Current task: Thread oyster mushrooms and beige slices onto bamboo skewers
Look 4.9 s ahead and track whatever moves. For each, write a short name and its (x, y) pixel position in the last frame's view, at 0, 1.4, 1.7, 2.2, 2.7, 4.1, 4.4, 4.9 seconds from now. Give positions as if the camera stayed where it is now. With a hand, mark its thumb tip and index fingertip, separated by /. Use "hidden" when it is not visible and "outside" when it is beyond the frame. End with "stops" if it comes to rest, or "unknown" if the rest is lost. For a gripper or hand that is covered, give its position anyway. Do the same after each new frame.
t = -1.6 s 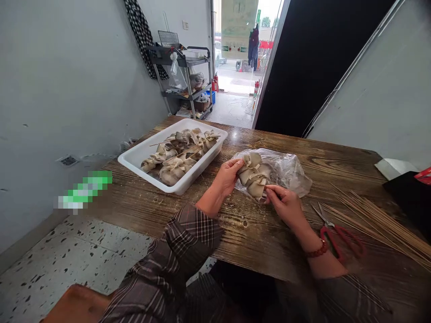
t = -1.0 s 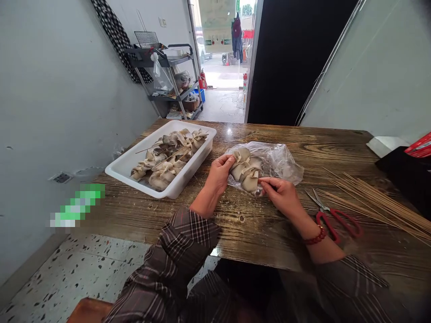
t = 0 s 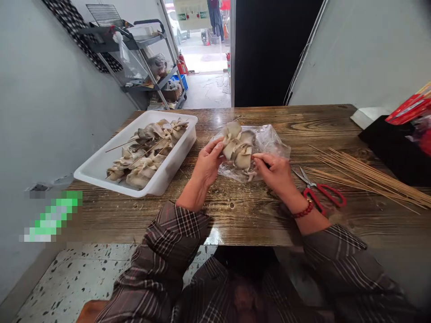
bamboo skewer of oyster mushrooms: (238, 148) (241, 144) (234, 155) (235, 154) (238, 156) (234, 157) stops
small oyster mushroom piece: hidden (217, 149) (209, 147) (209, 154) (214, 145) stops
left hand: (225, 143)/(225, 142) (222, 147)/(221, 146) (209, 146)/(210, 139) (207, 143)/(210, 144) (210, 150)/(208, 146) (212, 146)/(207, 144) stops
right hand: (255, 159)/(249, 160) (259, 158)/(254, 159) (254, 165)/(249, 166) (253, 165)/(250, 166) (251, 166)/(249, 167) stops

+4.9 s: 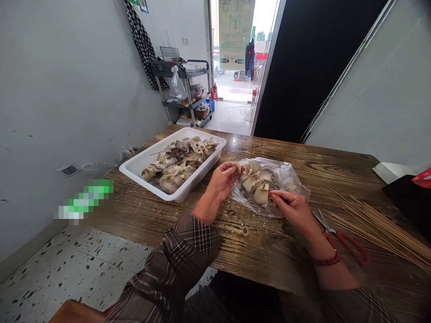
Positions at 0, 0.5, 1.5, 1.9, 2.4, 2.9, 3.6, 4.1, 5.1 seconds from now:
bamboo skewer of oyster mushrooms: (256, 181) (256, 181) (257, 180) (256, 181) (255, 183) (255, 182) (256, 186) (251, 180) (253, 153)
left hand: (240, 167)/(234, 166) (240, 167)/(234, 165) (242, 167)/(241, 166) (242, 166)/(240, 169) (242, 170)/(238, 171) (245, 171)/(242, 175) (249, 177)/(243, 180) (245, 169)/(239, 173) (237, 167)/(237, 171)
right hand: (272, 195)/(266, 196) (272, 195)/(267, 195) (272, 195)/(266, 195) (272, 196)/(266, 195) (273, 198)/(267, 196) (271, 197)/(266, 197) (272, 198)/(266, 201) (272, 197)/(266, 194) (268, 172)/(270, 177)

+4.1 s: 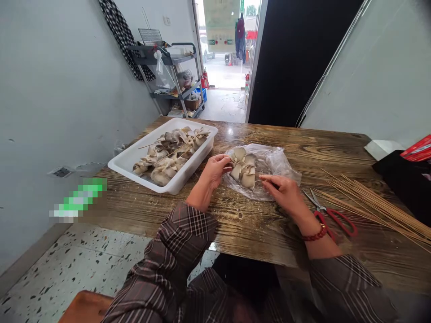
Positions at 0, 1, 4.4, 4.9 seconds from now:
bamboo skewer of oyster mushrooms: (243, 168) (243, 140) (155, 152) hidden
right hand: (264, 182)/(258, 180) (258, 158)/(261, 163) (166, 133)/(163, 136) (98, 299)/(33, 301)

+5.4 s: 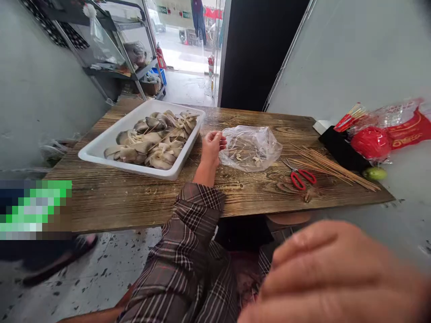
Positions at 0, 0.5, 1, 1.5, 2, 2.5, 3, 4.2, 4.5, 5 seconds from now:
small oyster mushroom piece: hidden hidden (267, 160) (277, 152) (250, 157) (233, 152) (228, 155) (189, 186) (186, 188) (186, 191)
left hand: (223, 134)/(222, 136) (222, 152)/(217, 142) (225, 164)/(223, 145) (227, 158)/(221, 144) (245, 158)/(242, 155) (239, 154)/(234, 159) (234, 156)/(231, 156) (196, 188)/(193, 190) (192, 189)/(189, 192) (189, 194)/(190, 195)
right hand: (271, 288)/(235, 266) (269, 156)/(262, 152) (267, 165)/(261, 162) (277, 154)/(272, 154) (252, 157)/(251, 160) (254, 168)/(249, 170) (267, 185)/(261, 186) (259, 174)/(254, 172) (223, 157)/(220, 159) (179, 139)/(180, 144)

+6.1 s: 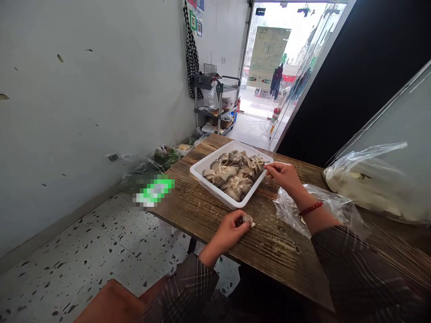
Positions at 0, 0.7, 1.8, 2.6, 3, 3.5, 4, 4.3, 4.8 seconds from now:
bamboo skewer of oyster mushrooms: hidden (236, 176) (277, 149) (282, 221) (287, 234) (308, 244) (314, 248) (312, 249) (308, 243)
small oyster mushroom piece: (247, 220) (247, 219) (246, 216) (233, 208) (258, 204) (294, 221) (283, 222) (283, 217) (294, 216)
left hand: (252, 224)/(249, 225) (253, 222)/(248, 224) (252, 221)/(247, 223) (238, 212)/(233, 201) (266, 210)/(256, 199) (299, 219)/(291, 217) (291, 222)/(282, 217) (287, 215)/(274, 211) (296, 221)/(284, 214)
right hand: (266, 167)/(264, 170) (246, 169)/(242, 169) (257, 176)/(253, 176) (304, 251)/(296, 239) (318, 266)/(306, 255) (344, 278)/(328, 270) (353, 284)/(335, 274) (353, 287)/(333, 275) (347, 282)/(329, 274)

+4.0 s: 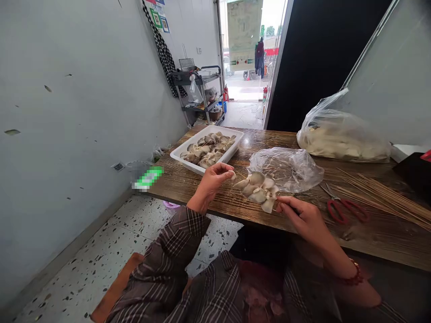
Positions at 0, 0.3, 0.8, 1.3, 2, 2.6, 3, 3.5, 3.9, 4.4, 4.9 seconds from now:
small oyster mushroom piece: (232, 174) (231, 171) (237, 168) (234, 166) (238, 168) (239, 168) (239, 169) (241, 171) stops
left hand: (236, 172)/(232, 172) (231, 168)/(226, 169) (236, 170)/(231, 169) (236, 169)/(232, 167) (237, 171)/(234, 170) (237, 171)/(233, 170) (238, 172)/(234, 172) (241, 173)/(237, 173) (242, 174)/(239, 174) (243, 177)/(243, 177) (243, 172)/(244, 174)
right hand: (282, 204)/(274, 203) (280, 206)/(272, 203) (278, 204)/(271, 204) (278, 206)/(272, 205) (278, 206)/(272, 203) (278, 206)/(272, 203) (278, 206)/(272, 204) (279, 207)/(273, 207) (280, 206)/(273, 207) (277, 204)/(270, 203) (271, 203)/(265, 199)

